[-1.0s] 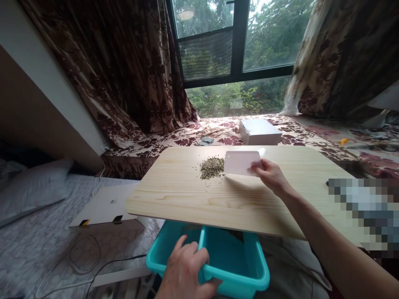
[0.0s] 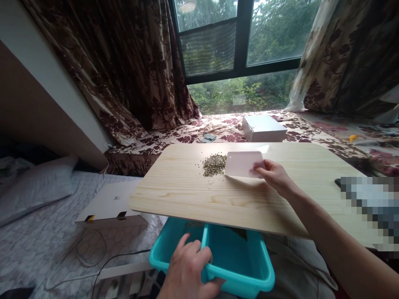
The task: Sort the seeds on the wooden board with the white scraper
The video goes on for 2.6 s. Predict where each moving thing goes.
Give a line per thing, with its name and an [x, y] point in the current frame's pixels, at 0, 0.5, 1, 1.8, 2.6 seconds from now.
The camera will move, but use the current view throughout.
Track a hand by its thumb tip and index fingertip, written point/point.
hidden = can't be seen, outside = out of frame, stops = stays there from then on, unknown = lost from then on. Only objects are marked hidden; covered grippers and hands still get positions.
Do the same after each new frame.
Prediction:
teal divided plastic caddy: [209, 253] [209, 251] [209, 248] stops
left hand: [211, 270]/[208, 266] [211, 269]/[208, 265] [218, 270]/[206, 260] [201, 251]/[206, 257] [214, 257]/[205, 259]
right hand: [253, 166]/[253, 164] [255, 168]/[255, 165] [255, 168]/[254, 166] [257, 171]/[256, 171] [253, 174]/[253, 174]

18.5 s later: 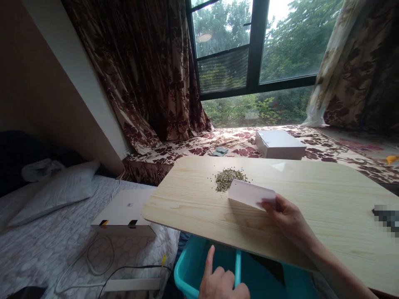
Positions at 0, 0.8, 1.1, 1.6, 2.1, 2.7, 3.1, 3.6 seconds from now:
white plastic scraper: [252, 194] [252, 194] [252, 194] [248, 199] [254, 195] [248, 191] [244, 211] [245, 214]
left hand: [228, 278]/[234, 293] [234, 277]/[237, 291] [233, 278]/[236, 291] [234, 279]/[237, 292] [239, 275]/[236, 289] [237, 274]/[234, 286] [242, 273]/[235, 281] [239, 280]/[233, 292]
right hand: [263, 201]/[262, 202] [264, 202]/[263, 203] [263, 201]/[262, 203] [260, 204]/[258, 205] [264, 201]/[263, 201] [258, 196]/[257, 197] [256, 215]/[254, 218] [258, 222]/[257, 222]

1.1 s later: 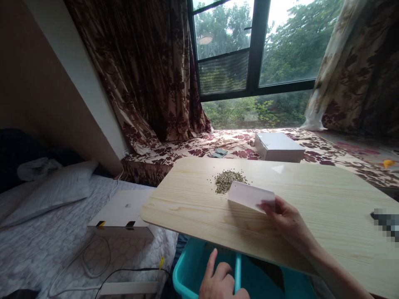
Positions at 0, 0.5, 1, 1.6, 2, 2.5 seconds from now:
white plastic scraper: [251, 196] [248, 202] [254, 198] [247, 193] [243, 213] [244, 216]
left hand: [232, 282]/[235, 295] [232, 283]/[236, 297] [237, 279]/[235, 293] [235, 278]/[233, 290] [240, 276]/[233, 285] [238, 284]/[232, 297]
right hand: [262, 204]/[262, 206] [259, 206]/[257, 207] [264, 204]/[262, 204] [257, 199]/[256, 199] [255, 217]/[254, 220] [258, 225]/[256, 225]

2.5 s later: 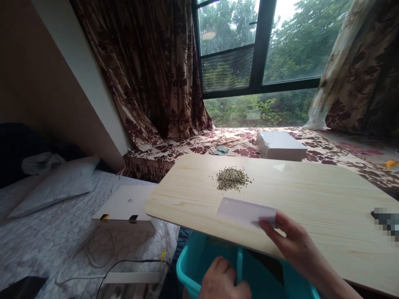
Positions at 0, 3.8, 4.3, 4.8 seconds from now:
white plastic scraper: [246, 213] [263, 191] [261, 195] [273, 225]
teal divided plastic caddy: [241, 272] hidden [220, 272] [221, 271]
right hand: [260, 221]/[258, 221] [274, 196]/[273, 197] [272, 198]/[271, 199] [290, 223]/[285, 224]

